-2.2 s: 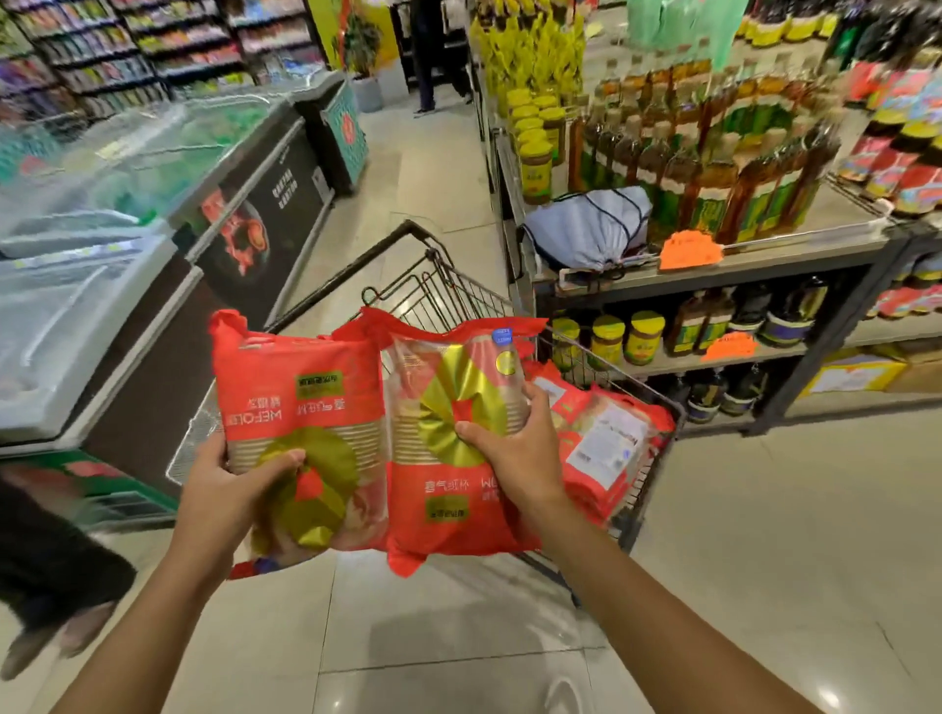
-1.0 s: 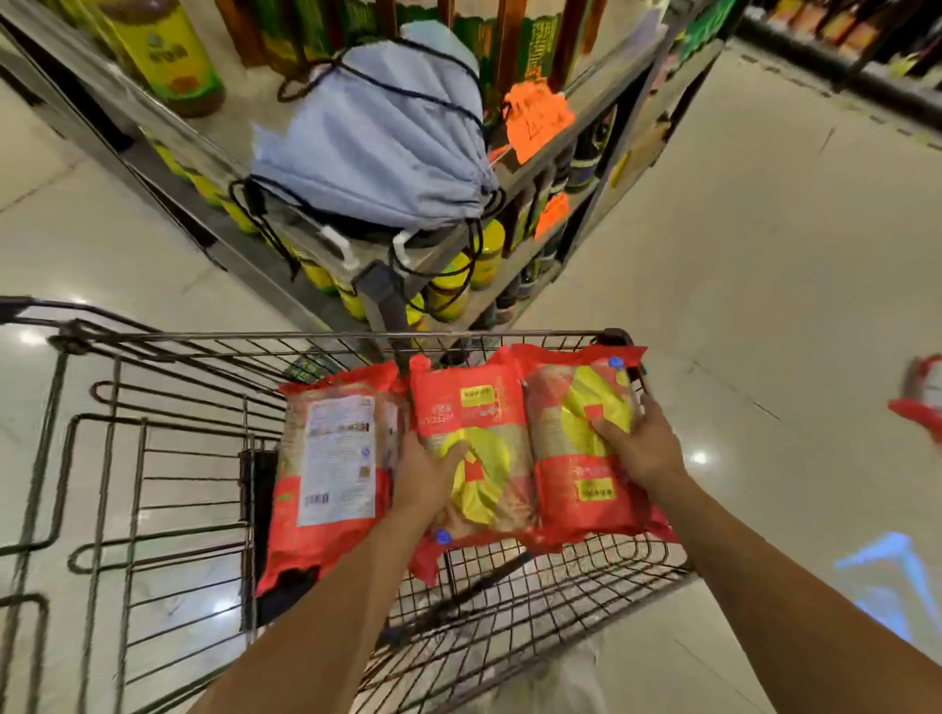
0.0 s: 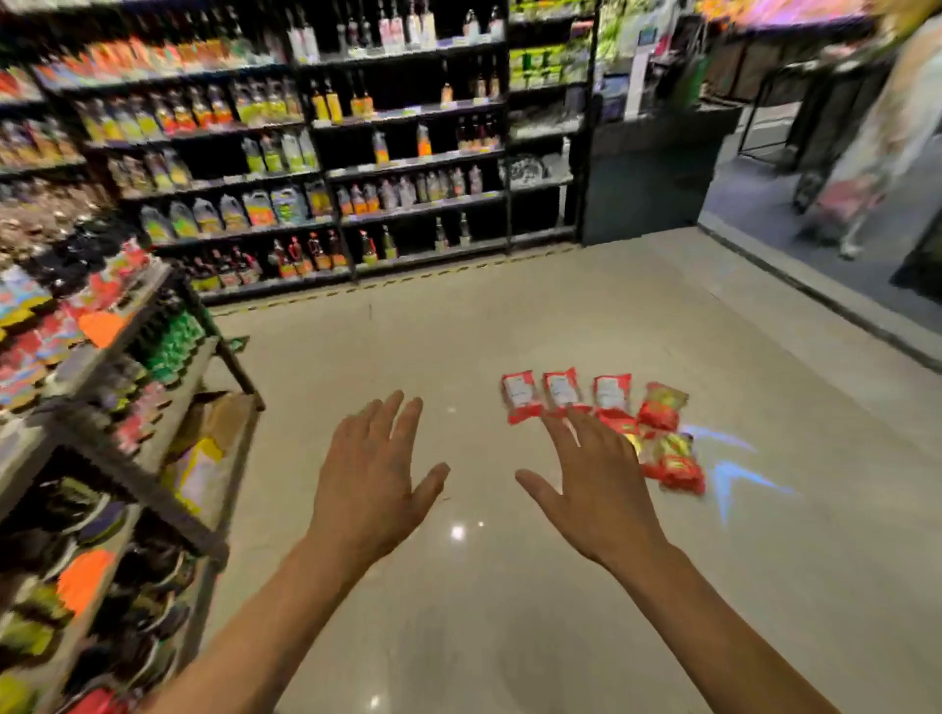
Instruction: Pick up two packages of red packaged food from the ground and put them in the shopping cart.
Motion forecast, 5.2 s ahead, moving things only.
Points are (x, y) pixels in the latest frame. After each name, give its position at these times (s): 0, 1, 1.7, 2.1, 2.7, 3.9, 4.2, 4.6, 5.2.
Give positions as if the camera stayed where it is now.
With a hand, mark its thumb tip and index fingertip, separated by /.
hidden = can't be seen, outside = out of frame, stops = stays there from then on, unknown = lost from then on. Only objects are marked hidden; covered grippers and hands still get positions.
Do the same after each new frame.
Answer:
red food package: (520, 395) (520, 395) (520, 395) (522, 395) (485, 307) outside hidden hidden outside
red food package: (564, 392) (564, 392) (564, 392) (562, 391) (529, 292) (277, 537) outside outside outside
left hand: (446, 461)/(412, 401) (556, 282)/(539, 266) (528, 361)/(517, 353) (527, 393)/(512, 405) (491, 314)/(475, 318) outside unknown
right hand: (518, 461)/(545, 404) (592, 277)/(603, 271) (563, 365)/(570, 360) (562, 393)/(574, 391) (533, 300)/(540, 291) (325, 545)/(264, 505) outside outside outside

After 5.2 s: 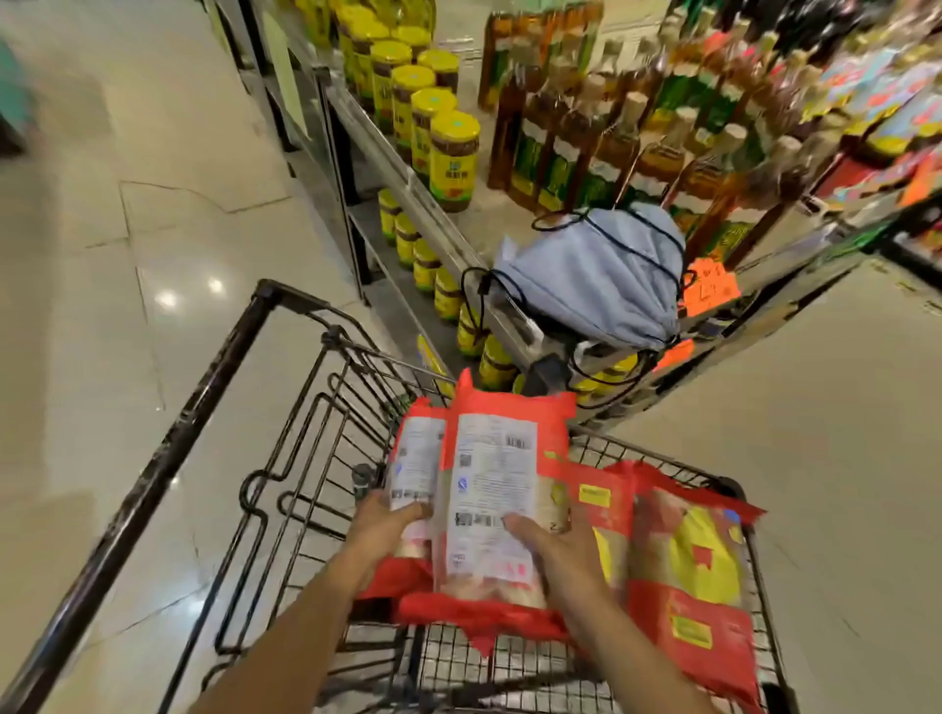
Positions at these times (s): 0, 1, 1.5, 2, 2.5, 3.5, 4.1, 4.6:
red food package: (500, 505) (451, 497) stops
left hand: (430, 520)/(418, 508) (581, 529)/(543, 438) outside outside outside outside outside unknown
right hand: (495, 529)/(531, 498) (696, 595)/(744, 514) unknown

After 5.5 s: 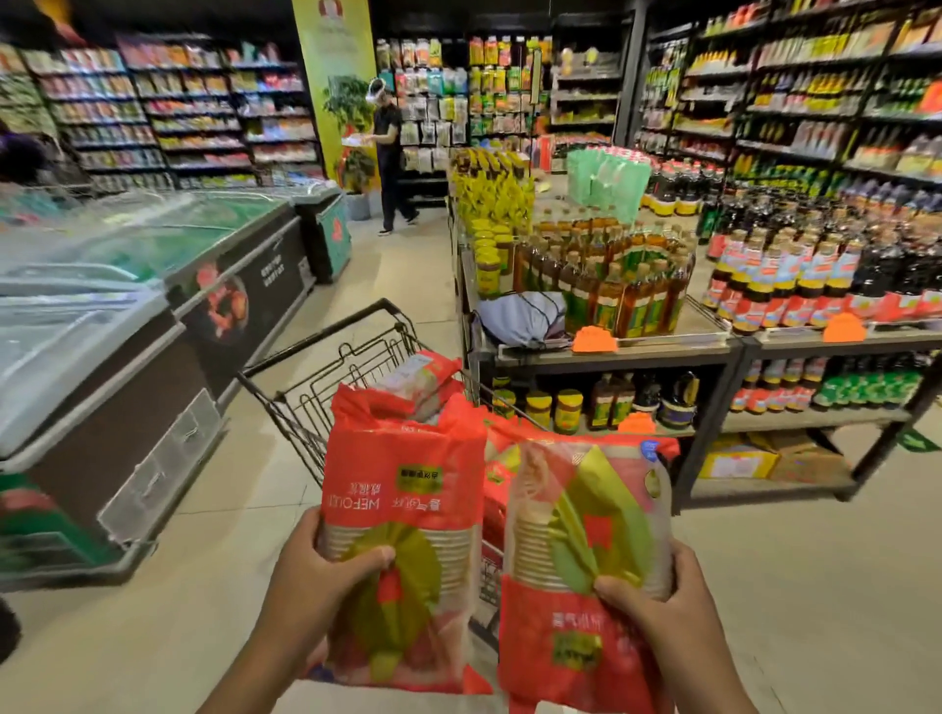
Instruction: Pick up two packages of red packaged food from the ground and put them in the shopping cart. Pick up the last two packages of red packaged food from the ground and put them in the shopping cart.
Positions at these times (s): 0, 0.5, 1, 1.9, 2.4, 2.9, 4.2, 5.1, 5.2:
red food package: (400, 548) (432, 400) (461, 405) (488, 365) hidden hidden hidden hidden hidden
red food package: (586, 567) (517, 444) (521, 452) stops
left hand: (399, 550)/(364, 509) (432, 402)/(411, 393) (466, 408)/(458, 414) (643, 461)/(679, 428) outside unknown
right hand: (585, 591)/(627, 541) (511, 436)/(542, 440) (518, 436)/(543, 455) (677, 513)/(752, 525) unknown

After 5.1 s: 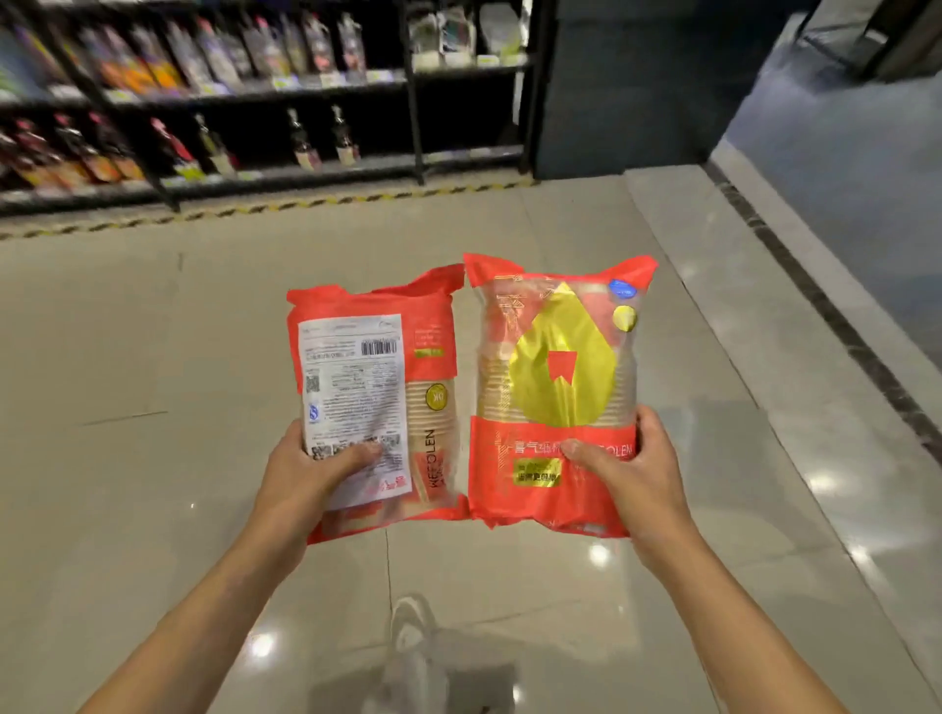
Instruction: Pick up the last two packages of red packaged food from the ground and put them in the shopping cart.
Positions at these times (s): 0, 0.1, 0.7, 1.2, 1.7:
red food package: (378, 405) (289, 432) hidden hidden hidden
red food package: (556, 395) (524, 389) hidden hidden hidden
left hand: (387, 455)/(362, 418) (302, 498)/(268, 448) unknown
right hand: (565, 449)/(599, 408) (539, 461)/(577, 395) unknown

